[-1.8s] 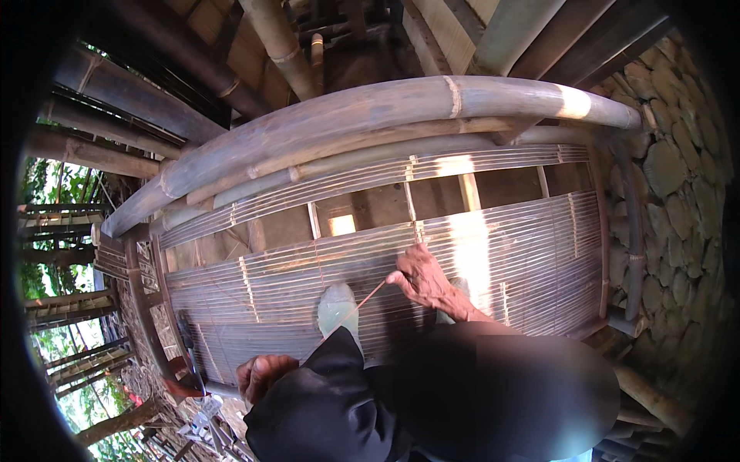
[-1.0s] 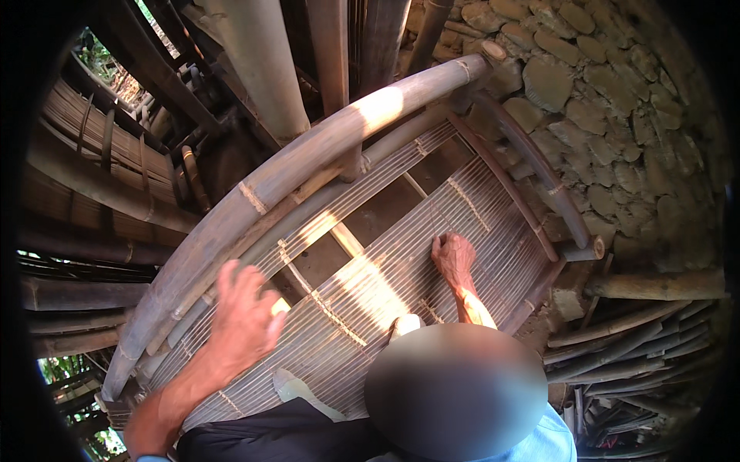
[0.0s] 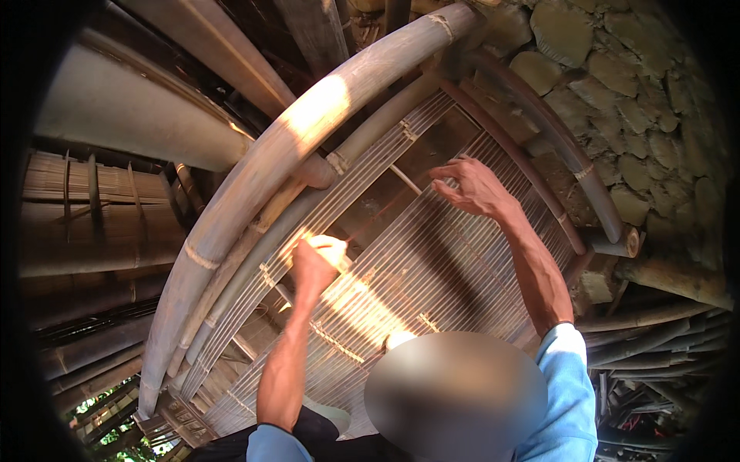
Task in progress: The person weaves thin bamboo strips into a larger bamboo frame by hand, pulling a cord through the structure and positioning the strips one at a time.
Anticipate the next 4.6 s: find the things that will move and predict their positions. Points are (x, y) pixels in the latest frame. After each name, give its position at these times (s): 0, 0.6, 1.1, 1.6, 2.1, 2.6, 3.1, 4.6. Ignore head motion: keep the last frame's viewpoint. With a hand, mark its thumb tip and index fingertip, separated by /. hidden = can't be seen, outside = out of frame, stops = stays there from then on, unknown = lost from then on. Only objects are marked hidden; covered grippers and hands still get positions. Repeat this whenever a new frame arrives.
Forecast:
thin reddish cord: (387, 202) (413, 169) (428, 282) (434, 389) (428, 438) (363, 388) (444, 244) (444, 244)
long thin bamboo strip: hidden hidden hidden hidden hidden hidden (309, 242) (320, 274)
left hand: (341, 242)/(339, 244) (410, 200)/(402, 192) (437, 366)/(419, 365) (401, 441)/(386, 437) outside (272, 434)/(261, 431) (299, 260)/(299, 245) (399, 187)/(402, 190)
right hand: (433, 188)/(433, 179) (424, 188)/(426, 182) (438, 319)/(446, 303) (423, 354)/(437, 333) (438, 355)/(467, 354) (419, 355)/(449, 347) (425, 360)/(441, 350) (416, 174)/(411, 168)

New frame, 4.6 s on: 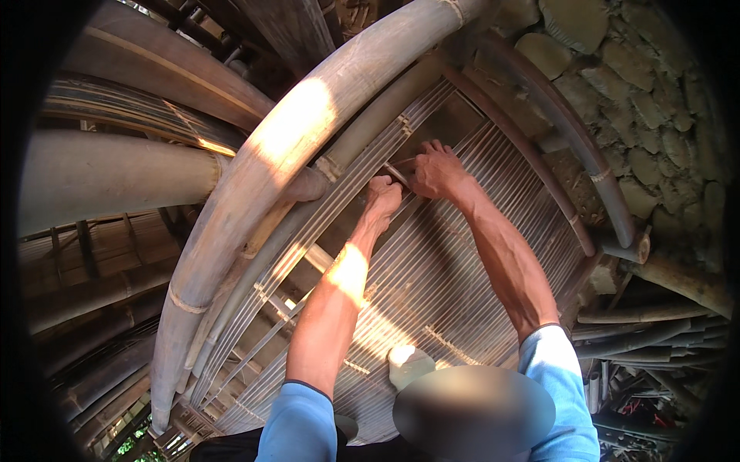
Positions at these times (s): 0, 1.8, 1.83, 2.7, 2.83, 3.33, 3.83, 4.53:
long thin bamboo strip: (318, 283) (332, 292) stops
left hand: (398, 187)/(401, 189) (387, 238)/(380, 235) (386, 239)/(381, 236) (382, 235)/(379, 233) (387, 233)/(385, 231) (307, 270)/(306, 277) (250, 347)/(250, 354) (280, 359)/(274, 361)
right hand: (417, 174)/(410, 165) (433, 222)/(448, 203) (433, 222)/(448, 204) (489, 164)/(487, 193) (476, 188)/(482, 215) (440, 345)/(455, 329) (312, 327)/(307, 320) (318, 312)/(313, 310)

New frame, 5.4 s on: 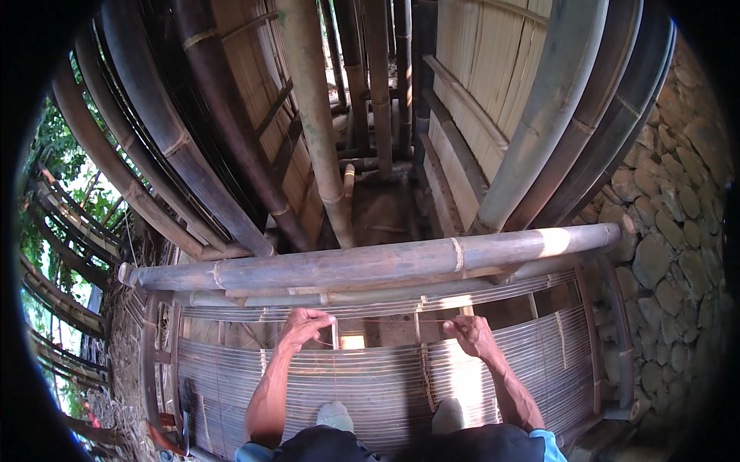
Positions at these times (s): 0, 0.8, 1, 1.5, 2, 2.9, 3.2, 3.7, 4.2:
thin reddish cord: (393, 320) (420, 335) (423, 337) (423, 352) (391, 373) (376, 403) (372, 417) hidden hidden
thin reddish cord: hidden hidden hidden hidden hidden (332, 374) (332, 374) (335, 367) (299, 339)
left hand: (337, 324)/(338, 327) (413, 337)/(410, 337) (421, 340)/(418, 333) (422, 373)/(414, 373) (360, 413)/(352, 432) (343, 427)/(338, 448) (292, 383)/(294, 395) (332, 373)/(329, 374) (270, 335)/(268, 335)
right hand: (441, 326)/(449, 332) (425, 337)/(423, 335) (427, 336)/(427, 334) (428, 332)/(428, 329) (417, 334)/(420, 335) (396, 383)/(414, 380) (402, 432)/(413, 426) (353, 377)/(352, 360) (341, 345)/(348, 344)

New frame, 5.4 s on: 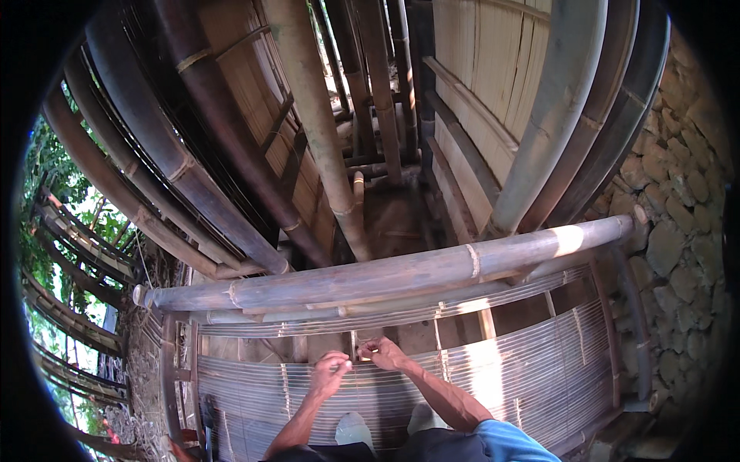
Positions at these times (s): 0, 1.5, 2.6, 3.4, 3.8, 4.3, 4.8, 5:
thin reddish cord: (356, 359) (344, 372) (370, 453) (383, 389) stops
thin reddish cord: hidden hidden hidden (247, 404) (233, 403) (243, 399) (255, 363) (248, 361)
left hand: (351, 363)/(351, 362) (276, 393)/(281, 409) (256, 413)/(263, 422) (245, 374)/(240, 368) (207, 398)/(213, 402) (218, 352)/(220, 344) (246, 351)/(246, 348) (238, 355)/(232, 332)
right hand: (361, 352)/(360, 352) (376, 355)/(384, 351) (356, 427)/(362, 422) (312, 364)/(312, 357) (276, 356)/(280, 351) (268, 353)/(270, 344) (262, 350)/(260, 349) (257, 359)/(255, 357)

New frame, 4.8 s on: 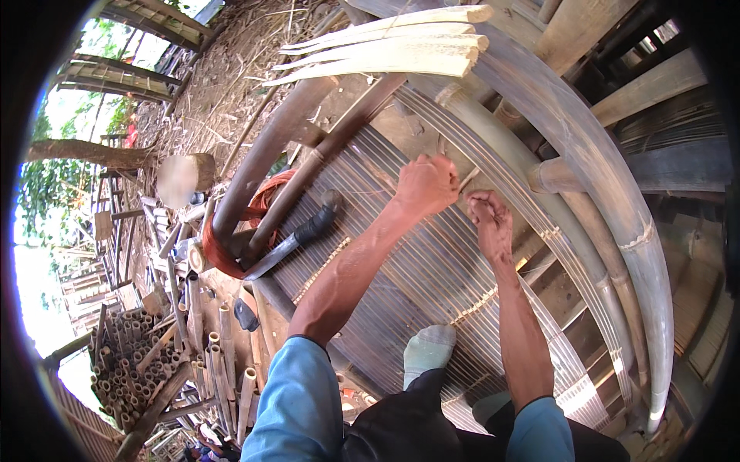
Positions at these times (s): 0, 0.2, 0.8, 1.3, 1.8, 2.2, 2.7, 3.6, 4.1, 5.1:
thin reddish cord: (445, 208) (454, 212) (393, 251) (388, 264) (309, 221) (296, 206) (408, 194) (431, 205) (427, 192) (404, 238)
long thin bamboo strip: hidden hidden hidden hidden (546, 225) (520, 241) (529, 292) stops
left hand: (450, 185)/(449, 178) (453, 198)/(465, 153) (326, 253)/(330, 235) (259, 288)/(281, 313) (241, 204)/(253, 228) (196, 211)/(208, 222) (382, 154)/(392, 146) (431, 196)/(436, 160) (396, 180)/(391, 164) (367, 227)/(365, 231)
right hand: (472, 202)/(469, 196) (464, 215)/(461, 209) (467, 205)/(473, 186) (453, 201)/(450, 201) (527, 221)/(527, 208) (502, 239)/(507, 228) (472, 210)/(476, 195) (444, 194)/(448, 188) (459, 211)/(466, 217) (459, 211)/(465, 225)

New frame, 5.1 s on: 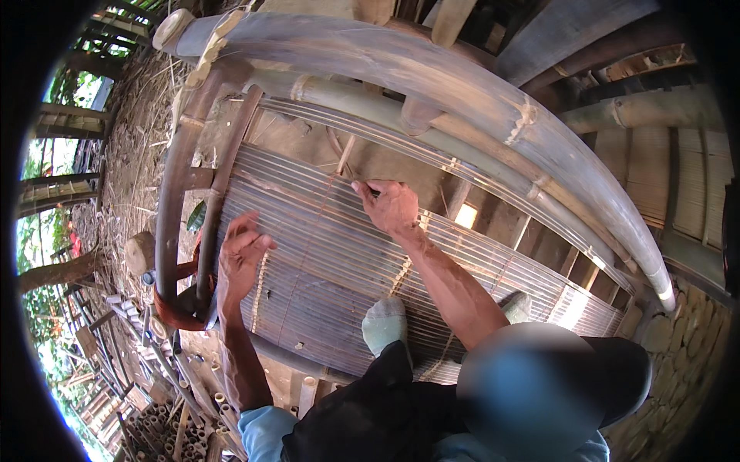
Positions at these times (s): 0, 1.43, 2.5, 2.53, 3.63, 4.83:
thin reddish cord: (499, 275) (512, 304) (512, 273) (510, 273) (540, 284) (543, 303)
thin reddish cord: (306, 231) (333, 252) stops
left hand: (270, 236)/(273, 239) (498, 270)/(488, 267) (482, 224)/(477, 225) (482, 225)/(477, 225) (497, 289)/(486, 290) (463, 296)/(458, 326)
right hand: (355, 185)/(369, 196) (588, 280)/(587, 279) (512, 239)/(510, 230) (509, 240)/(507, 230) (525, 232)/(517, 218) (480, 284)/(483, 277)

